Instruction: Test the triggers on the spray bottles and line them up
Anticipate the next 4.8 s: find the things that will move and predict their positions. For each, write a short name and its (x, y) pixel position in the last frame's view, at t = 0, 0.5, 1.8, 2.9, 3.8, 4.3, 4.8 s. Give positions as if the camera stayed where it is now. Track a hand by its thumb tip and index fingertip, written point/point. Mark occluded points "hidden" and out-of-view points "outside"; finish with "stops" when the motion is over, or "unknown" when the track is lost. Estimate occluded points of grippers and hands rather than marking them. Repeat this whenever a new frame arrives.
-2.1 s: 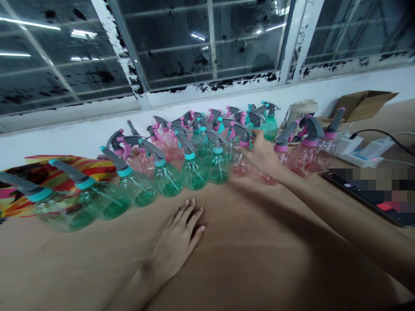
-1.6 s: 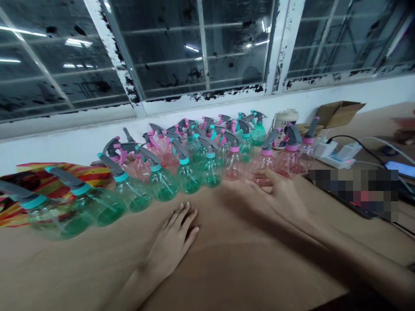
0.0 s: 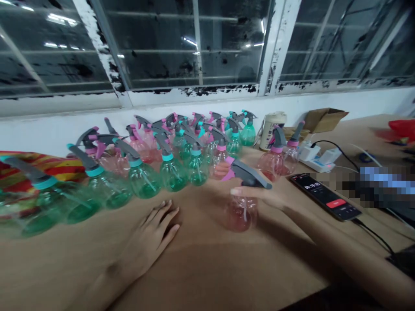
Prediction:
pink spray bottle with grey head: (241, 199) (230, 210) (221, 226) (221, 234) (221, 229) (221, 227) (218, 224)
right hand: (230, 192)/(225, 178) (221, 200)/(215, 195) (207, 214)/(206, 222) (203, 230)/(213, 236) unknown

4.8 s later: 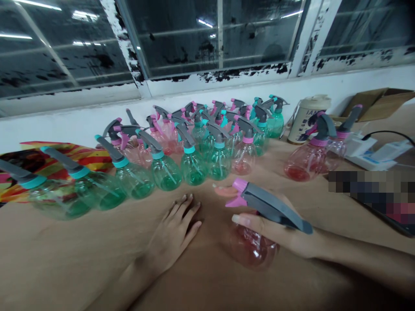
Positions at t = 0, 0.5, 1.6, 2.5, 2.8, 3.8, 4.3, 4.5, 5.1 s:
pink spray bottle with grey head: (257, 229) (257, 232) (260, 232) (263, 236) (268, 240) (277, 161) (268, 145) stops
right hand: (235, 221)/(221, 202) (240, 218)/(242, 228) (239, 222)/(236, 224) (245, 248)/(242, 219) (266, 253)/(258, 221) (280, 152)/(283, 153) (270, 137)/(273, 133) (269, 136)/(271, 134) (328, 152)/(327, 151)

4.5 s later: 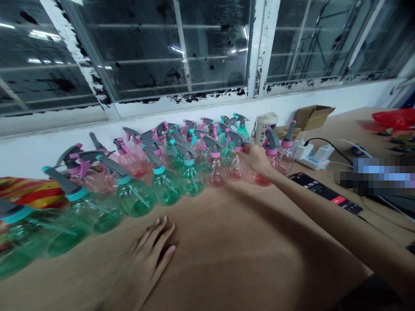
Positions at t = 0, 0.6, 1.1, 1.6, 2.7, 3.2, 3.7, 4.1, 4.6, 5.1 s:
pink spray bottle with grey head: (268, 161) (268, 161) (267, 162) (255, 200) (229, 219) (210, 232) (209, 234) (210, 233) (209, 235) (210, 237)
right hand: (235, 151)/(238, 149) (279, 162)/(280, 161) (265, 156)/(272, 154) (259, 195)/(256, 185) unknown

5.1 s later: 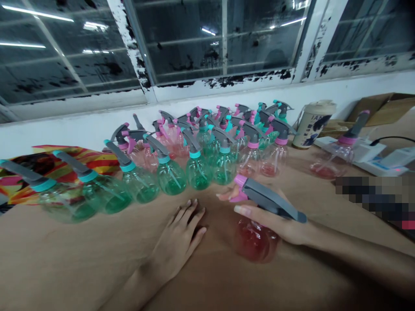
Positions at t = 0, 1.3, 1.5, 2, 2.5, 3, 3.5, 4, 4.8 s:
right hand: (237, 210)/(231, 204) (237, 208)/(244, 217) (236, 213)/(229, 203) (238, 208)/(226, 196) (235, 208)/(241, 214) (237, 210)/(230, 205) (237, 208)/(237, 209) (237, 210)/(235, 212) (239, 234)/(235, 206)

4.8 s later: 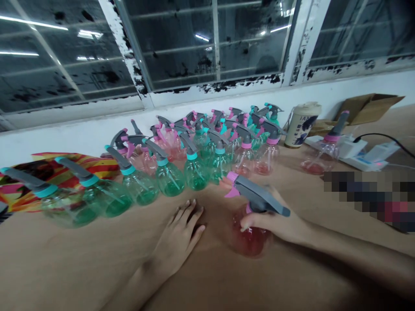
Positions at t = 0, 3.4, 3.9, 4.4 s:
pink spray bottle with grey head: (252, 219) (293, 147) stops
pink spray bottle with grey head: (325, 150) (319, 144) (343, 136) (326, 186)
right hand: (234, 225)/(230, 201) (325, 127)/(332, 127) (360, 117)/(351, 117) (333, 168)/(319, 159)

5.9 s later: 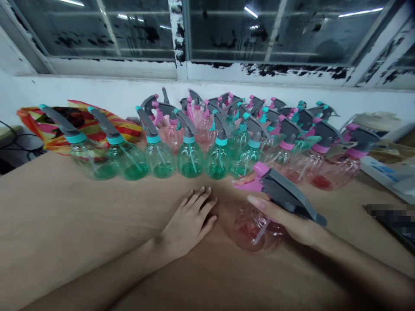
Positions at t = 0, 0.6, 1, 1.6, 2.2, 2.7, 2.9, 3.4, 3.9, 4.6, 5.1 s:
right hand: (248, 201)/(239, 184) (248, 200)/(240, 189) (250, 202)/(246, 205) (251, 201)/(249, 194) (254, 198)/(243, 191) unknown

